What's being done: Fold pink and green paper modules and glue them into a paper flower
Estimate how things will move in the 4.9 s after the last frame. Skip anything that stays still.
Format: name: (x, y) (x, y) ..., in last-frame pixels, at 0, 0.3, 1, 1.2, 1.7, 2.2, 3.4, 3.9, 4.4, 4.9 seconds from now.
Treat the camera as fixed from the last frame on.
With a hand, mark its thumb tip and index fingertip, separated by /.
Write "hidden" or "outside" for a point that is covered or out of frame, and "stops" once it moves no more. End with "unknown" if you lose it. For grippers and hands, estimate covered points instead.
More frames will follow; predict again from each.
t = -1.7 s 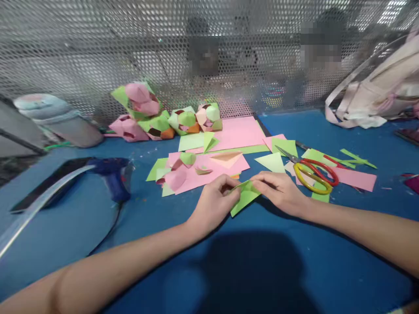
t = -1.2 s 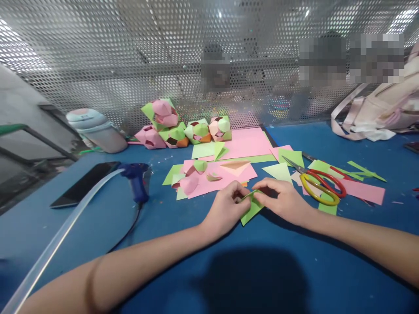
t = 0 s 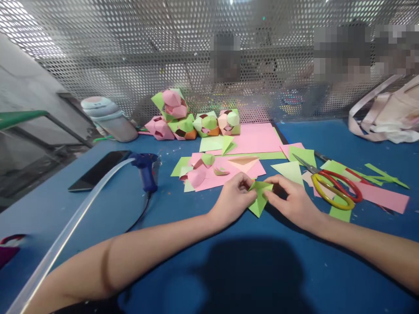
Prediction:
green folded paper module: (260, 196) (256, 194) (251, 192) (252, 190) (255, 197) (249, 186) stops
left hand: (254, 193)/(252, 189) (252, 189)/(248, 184) (251, 182)/(243, 183) (252, 180)/(244, 180) (256, 189)/(251, 183) (248, 177)/(241, 180) (249, 177)/(250, 178) (251, 180)/(250, 178) (251, 178)/(251, 179) (250, 175)/(249, 179)
right hand: (268, 192)/(265, 187) (263, 187)/(263, 188) (254, 182)/(252, 182) (254, 180)/(252, 179) (253, 178)/(248, 179) (254, 177)/(256, 175) (254, 181)/(251, 179) (255, 179)/(253, 180) (255, 179)/(252, 181) (257, 177)/(253, 179)

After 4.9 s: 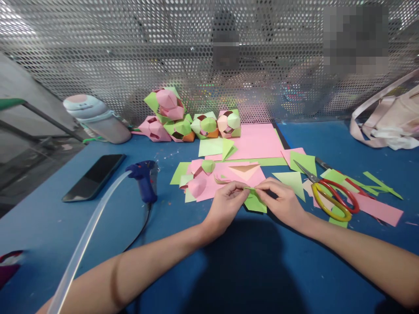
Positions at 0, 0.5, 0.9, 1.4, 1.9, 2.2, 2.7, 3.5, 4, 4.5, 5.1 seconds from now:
green folded paper module: (255, 201) (255, 202) (257, 201) (258, 199) (257, 193) (255, 193) (250, 195) (249, 195) (250, 196) stops
left hand: (252, 190)/(251, 193) (252, 189)/(251, 192) (251, 191)/(249, 193) (253, 198)/(247, 198) (250, 193)/(242, 195) (253, 195)/(247, 191) (253, 192)/(246, 192) (254, 190)/(252, 192) (254, 193)/(251, 193) (252, 190)/(255, 193) (252, 190)/(257, 192)
right hand: (259, 191)/(256, 193) (259, 193)/(254, 191) (260, 190)/(257, 191) (257, 194)/(253, 186) (257, 194)/(255, 181) (257, 191)/(255, 181) (260, 191)/(260, 194) (258, 194)/(254, 189) (255, 192)/(251, 190) (257, 191)/(254, 193) (259, 192)/(256, 194)

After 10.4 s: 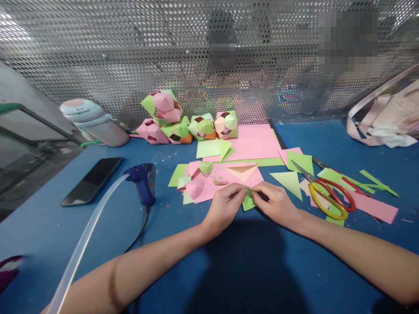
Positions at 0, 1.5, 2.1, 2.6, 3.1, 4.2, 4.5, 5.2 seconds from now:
right hand: (254, 194)/(250, 196) (255, 195)/(253, 199) (272, 181)/(262, 177) (253, 192)/(256, 194) (253, 196)/(254, 199) (256, 192)/(256, 194) (256, 193)/(258, 199) (254, 194)/(256, 199)

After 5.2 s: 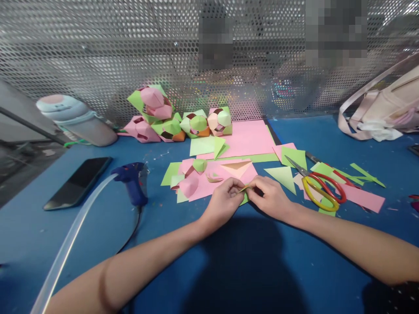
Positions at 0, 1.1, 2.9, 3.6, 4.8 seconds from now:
green folded paper module: (244, 194) (248, 203) (240, 207) (241, 206) (232, 171)
peach folded paper triangle: (236, 168) (236, 168) (235, 159) (243, 153) (243, 153)
pale green paper triangle: (283, 176) (283, 176) hidden (281, 176) (260, 192)
left hand: (245, 193)/(244, 189) (245, 193)/(248, 196) unknown
right hand: (249, 190)/(251, 194) (251, 197)/(254, 204) (247, 156)/(247, 158) (289, 175)/(286, 166) (268, 222)/(259, 210)

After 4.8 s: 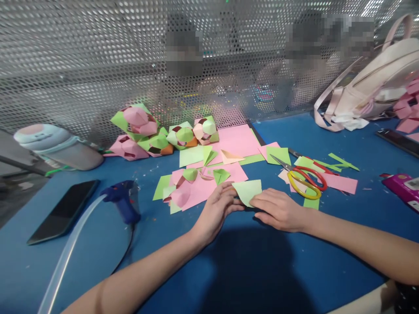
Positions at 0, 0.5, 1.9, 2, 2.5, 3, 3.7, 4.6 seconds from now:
pale green paper triangle: (248, 191) (254, 190) (253, 174) stops
small pink paper square: (267, 148) (267, 148) (264, 155) (263, 156) (268, 154) (253, 152) (245, 200) (247, 215)
left hand: (237, 194)/(236, 183) (241, 201)/(238, 186) (246, 204)/(247, 206) (245, 204)/(247, 206) (246, 206)/(248, 206) (240, 196)/(246, 193) (237, 197)/(238, 184) (234, 200)/(235, 189)
right hand: (257, 217)/(249, 208) (260, 197)/(259, 175) (261, 153)/(264, 150) (262, 152)/(264, 151) (265, 146)/(268, 151) (268, 152)/(263, 155) (256, 191)/(256, 192) (254, 220)/(246, 199)

